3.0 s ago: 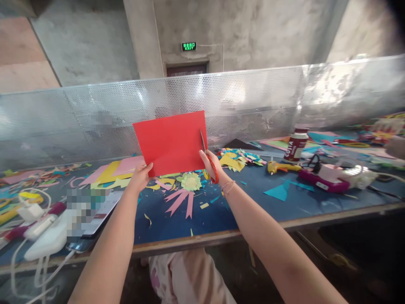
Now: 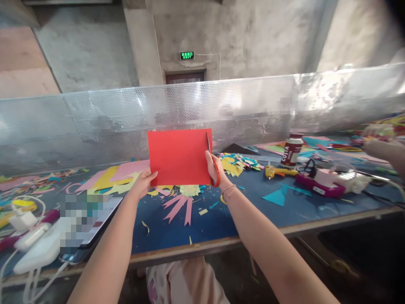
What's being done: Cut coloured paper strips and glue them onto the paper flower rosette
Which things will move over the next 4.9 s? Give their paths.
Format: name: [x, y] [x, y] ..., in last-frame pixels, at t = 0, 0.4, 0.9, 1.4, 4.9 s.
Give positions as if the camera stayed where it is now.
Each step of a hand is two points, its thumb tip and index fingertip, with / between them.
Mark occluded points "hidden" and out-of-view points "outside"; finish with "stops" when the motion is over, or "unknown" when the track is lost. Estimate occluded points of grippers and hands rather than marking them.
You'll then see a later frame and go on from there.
red paper sheet: [180, 157] [181, 158] [182, 159] [182, 161] [112, 176]
left hand: [160, 172]/[161, 167] [161, 173]/[162, 169] [162, 174]/[162, 170] [162, 175]/[162, 171] [140, 173]/[140, 172]

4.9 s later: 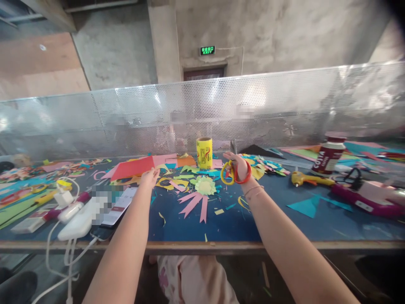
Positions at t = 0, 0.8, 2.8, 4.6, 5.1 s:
red paper sheet: [134, 168] [123, 175] stops
red and yellow scissors: [235, 165] [219, 173] [219, 167] [227, 163] [230, 161]
orange paper sheet: [186, 160] [186, 160] [186, 160] hidden [178, 135]
pink paper sheet: [165, 160] [165, 160] [170, 146] [156, 152] [156, 152]
left hand: [158, 167]/[158, 166] [197, 173]/[194, 176] [164, 146]/[166, 147] unknown
right hand: [229, 153]/[226, 155] [220, 155]/[209, 158] [216, 158]/[214, 158] [227, 152]/[223, 151] [229, 152]/[227, 151]

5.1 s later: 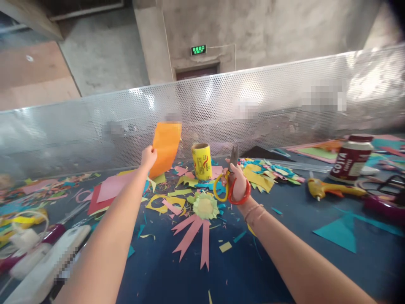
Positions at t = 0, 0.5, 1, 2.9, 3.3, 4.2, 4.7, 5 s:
red and yellow scissors: [232, 176] [222, 184] [226, 185] [236, 178] [215, 189] [231, 177] [225, 182] [217, 186]
orange paper sheet: [165, 148] [143, 138] [168, 170] [174, 177] [173, 176] [182, 176] [161, 161] [144, 159]
left hand: [155, 151]/[156, 153] [134, 140]/[134, 136] [153, 172]/[155, 169] [156, 174]/[158, 174] [158, 174]/[160, 173] [177, 188]/[173, 178] [153, 175]/[148, 169] [150, 173]/[148, 168]
right hand: [230, 164]/[227, 162] [214, 173]/[215, 175] [212, 176]/[214, 175] [224, 176]/[228, 171] [203, 193]/[207, 186] [218, 175]/[221, 170] [210, 177]/[219, 178] [200, 184]/[210, 180]

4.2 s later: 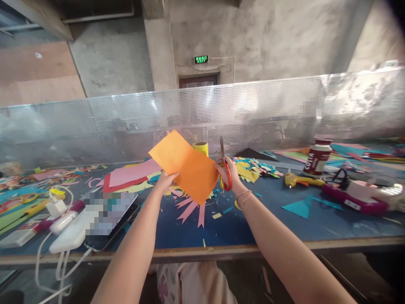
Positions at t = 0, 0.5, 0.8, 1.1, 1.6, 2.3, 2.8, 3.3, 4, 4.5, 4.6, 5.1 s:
red and yellow scissors: [224, 165] [219, 170] [213, 171] [206, 173] [208, 174] [209, 172] [209, 172] [209, 172] [210, 171] stops
orange paper sheet: [185, 165] [168, 153] [156, 149] [154, 149] [157, 147] [160, 148] [160, 147] [160, 148] [161, 149] [163, 149] stops
left hand: [182, 173]/[178, 166] [162, 163]/[158, 158] [161, 160]/[158, 157] [161, 159]/[158, 155] [168, 158]/[163, 153] [171, 160]/[167, 155] [171, 160]/[164, 154] [171, 160]/[168, 157] [171, 161]/[168, 157] [173, 161]/[169, 156] stops
right hand: [215, 164]/[217, 161] [208, 166]/[215, 167] [200, 168]/[208, 168] [193, 175]/[202, 173] [195, 171]/[200, 171] [198, 169]/[203, 171] [198, 168]/[204, 172] [200, 168]/[205, 173] [199, 166]/[206, 174] [201, 165]/[206, 173] stops

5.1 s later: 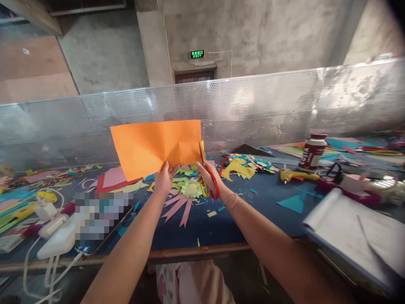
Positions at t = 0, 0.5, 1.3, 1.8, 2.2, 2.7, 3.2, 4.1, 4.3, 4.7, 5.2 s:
red and yellow scissors: [206, 168] [206, 171] [189, 163] [195, 170] stops
orange paper sheet: [158, 148] [153, 149] [139, 150] [154, 148] [154, 148] [156, 146] [157, 147] [157, 147] stops
left hand: [167, 160]/[164, 154] [169, 160]/[165, 154] [159, 161]/[153, 153] [159, 160]/[157, 156] [159, 160]/[157, 156] [159, 160]/[158, 156] [160, 160]/[161, 158] [160, 159]/[162, 159] [161, 160]/[163, 160] stops
right hand: [195, 162]/[199, 171] [197, 163]/[201, 174] [180, 158]/[186, 167] [184, 164]/[189, 172] unknown

